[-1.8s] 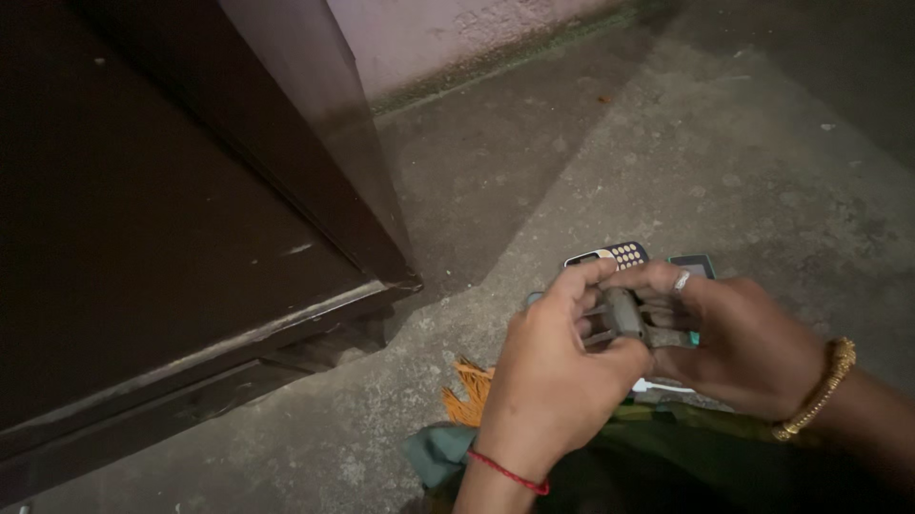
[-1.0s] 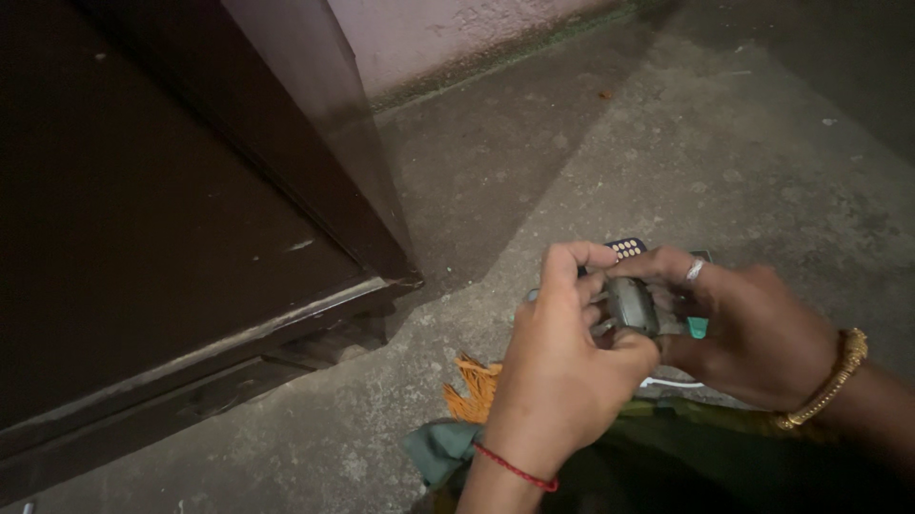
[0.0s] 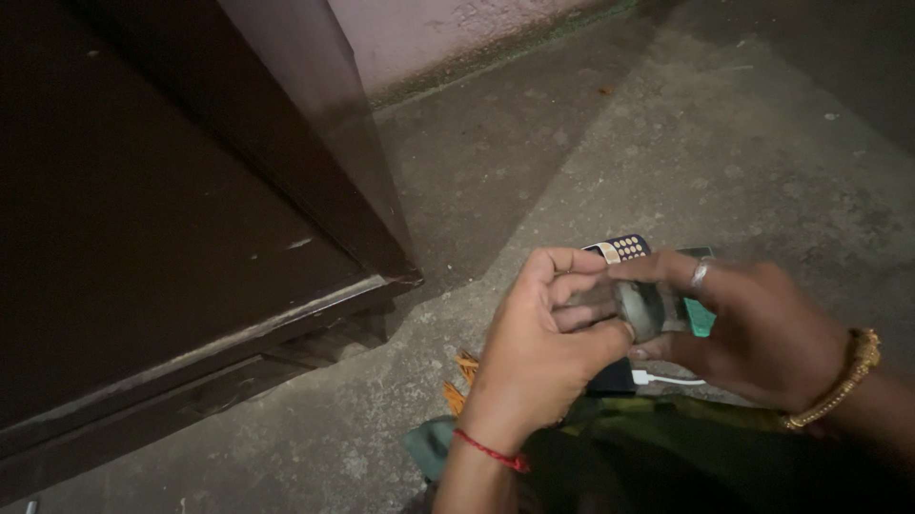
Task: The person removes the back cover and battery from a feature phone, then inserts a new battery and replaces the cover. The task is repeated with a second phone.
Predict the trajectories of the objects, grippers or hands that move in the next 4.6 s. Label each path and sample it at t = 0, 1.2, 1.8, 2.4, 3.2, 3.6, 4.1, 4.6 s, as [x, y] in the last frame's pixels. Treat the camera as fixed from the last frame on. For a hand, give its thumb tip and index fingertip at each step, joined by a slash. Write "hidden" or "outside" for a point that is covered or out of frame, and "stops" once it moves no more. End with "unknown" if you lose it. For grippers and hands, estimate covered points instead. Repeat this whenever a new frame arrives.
dark gray Nokia phone: [640, 310] [647, 293] [712, 341] [720, 347] [719, 366] [696, 341] [657, 315] [630, 298]
left hand: [626, 330]/[597, 266] [611, 303]/[591, 256] [661, 329]/[605, 234] [673, 356]/[608, 230] [664, 372]/[632, 224] [664, 334]/[619, 280] [659, 345]/[641, 311] [614, 326]/[600, 302]
right hand: [639, 363]/[612, 278] [638, 352]/[629, 266] [663, 318]/[642, 300] [666, 344]/[644, 310] [653, 379]/[642, 334] [667, 266]/[635, 288] [671, 258]/[676, 267] [665, 264]/[655, 258]

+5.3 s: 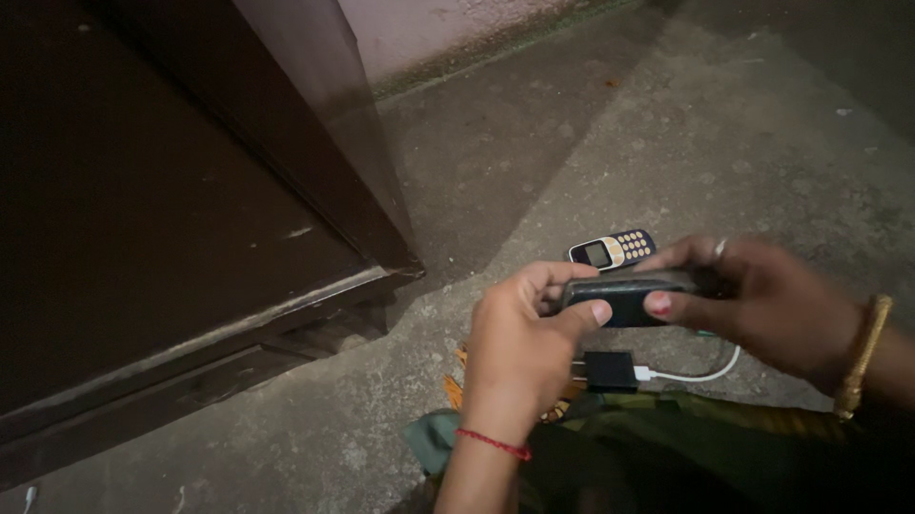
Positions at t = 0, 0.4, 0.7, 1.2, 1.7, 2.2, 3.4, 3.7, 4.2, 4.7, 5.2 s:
dark gray Nokia phone: [640, 298] [641, 297] [660, 290] [637, 291] [632, 302] [639, 304] [622, 283] [620, 292] [632, 292] [634, 308] [678, 290]
left hand: [604, 309]/[592, 282] [617, 297]/[608, 265] [628, 292]/[614, 254] [626, 287]/[615, 248] [626, 299]/[615, 265] [637, 312]/[613, 294] [604, 321]/[582, 291] [608, 313]/[591, 283] [587, 275]/[580, 252] [583, 271]/[577, 259] [648, 354]/[629, 321]
right hand: [645, 308]/[644, 286] [635, 318]/[626, 290] [635, 312]/[629, 272] [650, 307]/[638, 272] [659, 297]/[642, 269] [648, 306]/[636, 277] [665, 285]/[655, 256] [641, 323]/[644, 292] [620, 331]/[632, 263] [616, 319]/[616, 288] [669, 279]/[671, 265]

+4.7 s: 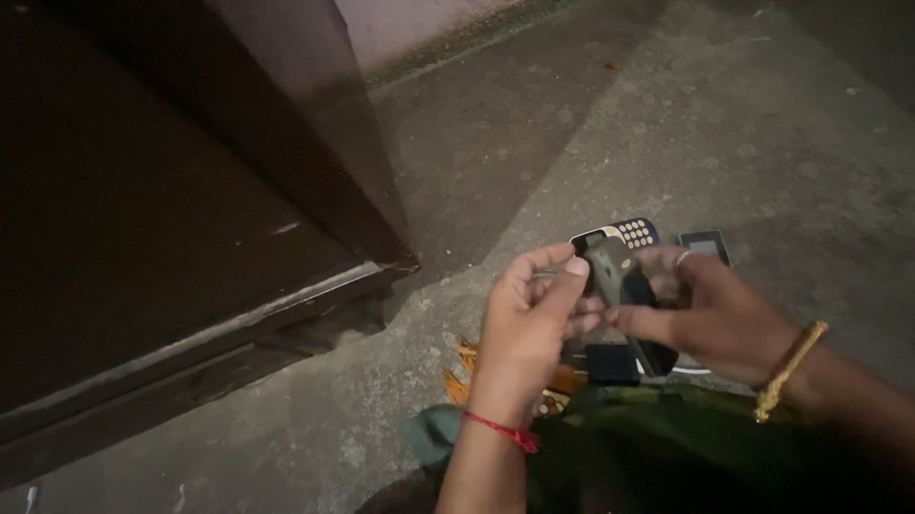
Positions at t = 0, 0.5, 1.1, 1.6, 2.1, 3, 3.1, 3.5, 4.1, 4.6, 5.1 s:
dark gray Nokia phone: [631, 303] [679, 281] [713, 235] [740, 240] [724, 248] [727, 254] [728, 253] [723, 263] [696, 288] [676, 307] [652, 322]
black charger with white cable: [629, 366] [629, 366] [603, 348] [624, 278] [652, 268] [711, 303] [710, 304] [709, 317] [591, 245] [669, 360] [628, 368]
left hand: [578, 266]/[572, 254] [646, 348]/[628, 316] [692, 359]/[681, 318] [626, 302]/[621, 303] [639, 286]/[666, 304] [694, 311]/[716, 357] [696, 312]/[718, 357] [706, 325]/[720, 371] [577, 248]/[608, 248] [667, 325]/[675, 315] [620, 329]/[614, 317]
right hand: [612, 314]/[613, 283] [666, 273]/[668, 259] [703, 221]/[692, 238] [731, 210]/[697, 215] [730, 199]/[674, 229] [755, 202]/[693, 231] [752, 197]/[691, 227] [746, 206]/[691, 241] [686, 261]/[669, 270] [657, 302]/[652, 313] [662, 326]/[664, 302]

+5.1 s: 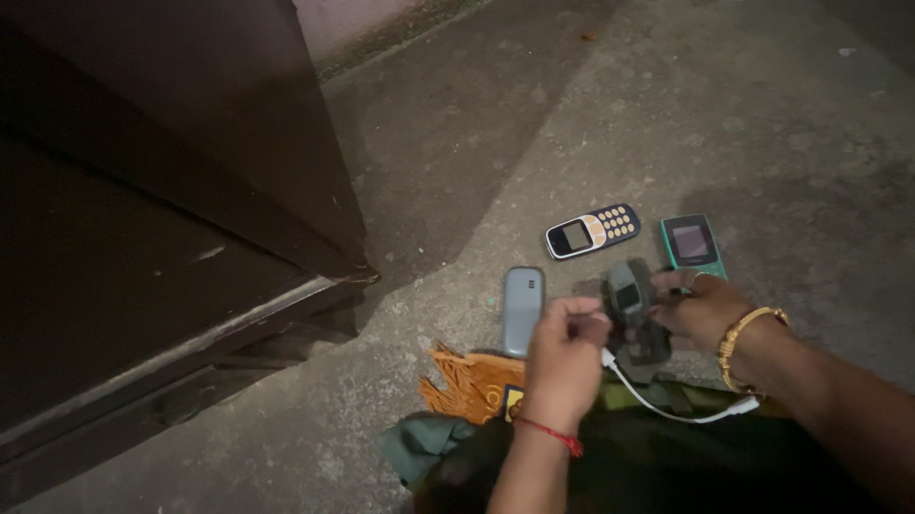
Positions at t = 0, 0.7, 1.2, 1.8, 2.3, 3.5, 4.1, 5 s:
dark gray Nokia phone: [636, 310] [618, 331] stops
black charger with white cable: [610, 361] [588, 375] stops
blue-gray feature phone: [522, 310] [519, 303] [587, 282] [552, 318] [540, 316] [538, 342] [519, 338] [521, 329]
left hand: [604, 317]/[598, 305] [542, 337]/[509, 303] [605, 329]/[578, 287] [591, 319]/[563, 271] [596, 303]/[574, 279] [581, 314]/[551, 291] [575, 321]/[552, 303] [578, 307]/[561, 300]
right hand: [649, 310]/[652, 284] [622, 290]/[614, 274] [608, 271]/[601, 249] [579, 312]/[568, 249] [586, 304]/[577, 248] [609, 290]/[637, 277] [598, 285]/[587, 250] [618, 266]/[590, 240]

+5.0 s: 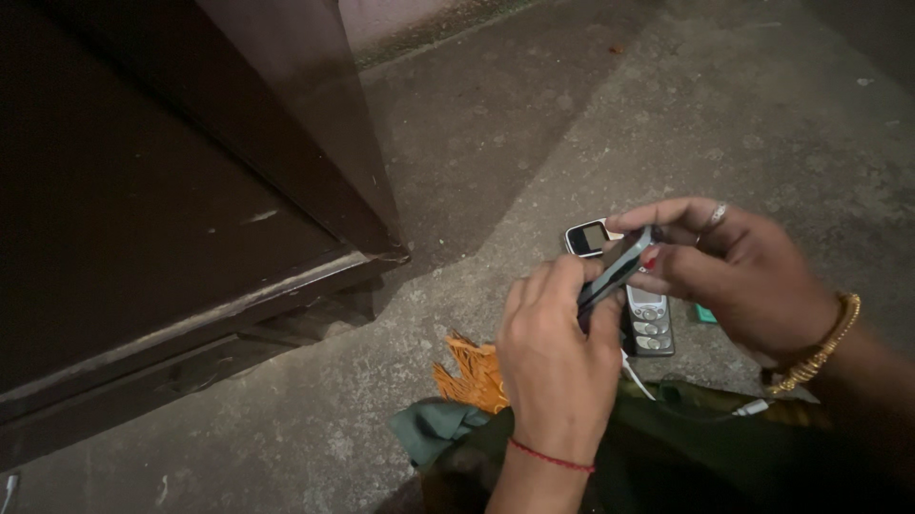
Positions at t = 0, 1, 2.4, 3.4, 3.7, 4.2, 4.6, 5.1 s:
blue-gray feature phone: [615, 273] [607, 270] [606, 275] [609, 289] [614, 291] [620, 299] [627, 297] [635, 298]
left hand: [611, 295]/[595, 287] [599, 294]/[581, 278] [634, 286]/[578, 222] [646, 309]/[584, 223] [649, 332]/[592, 231] [643, 332]/[594, 228] [634, 327]/[595, 227] [627, 333]/[601, 231]
right hand: [652, 259]/[624, 232] [650, 266]/[624, 232] [646, 270]/[633, 228] [655, 293]/[615, 245] [659, 302]/[609, 247] [673, 303]/[625, 261] [674, 302]/[629, 263] [668, 298]/[634, 268]

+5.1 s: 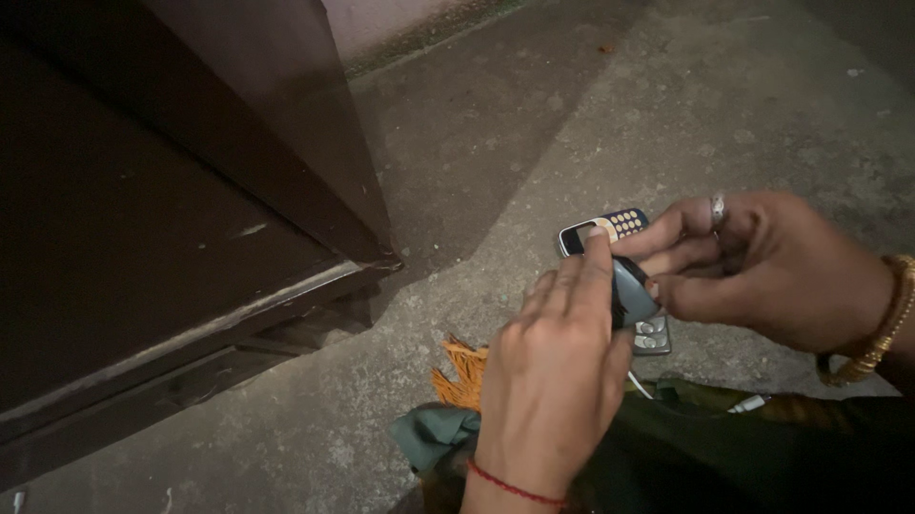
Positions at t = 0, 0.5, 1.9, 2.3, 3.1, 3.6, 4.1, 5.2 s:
blue-gray feature phone: [629, 297] [637, 298] [660, 310] [666, 316] [642, 324] [642, 329] [642, 331] [635, 329]
left hand: [622, 333]/[593, 230] [607, 328]/[585, 212] [618, 341]/[619, 238] [630, 353]/[636, 243] [691, 340]/[611, 239] [687, 349]/[616, 243] [683, 352]/[617, 249] [678, 353]/[613, 244]
right hand: [663, 297]/[628, 266] [669, 287]/[641, 262] [655, 275]/[668, 274] [654, 274]/[665, 278] [673, 304]/[638, 275] [683, 314]/[642, 283] [685, 309]/[643, 277] [694, 304]/[637, 270]

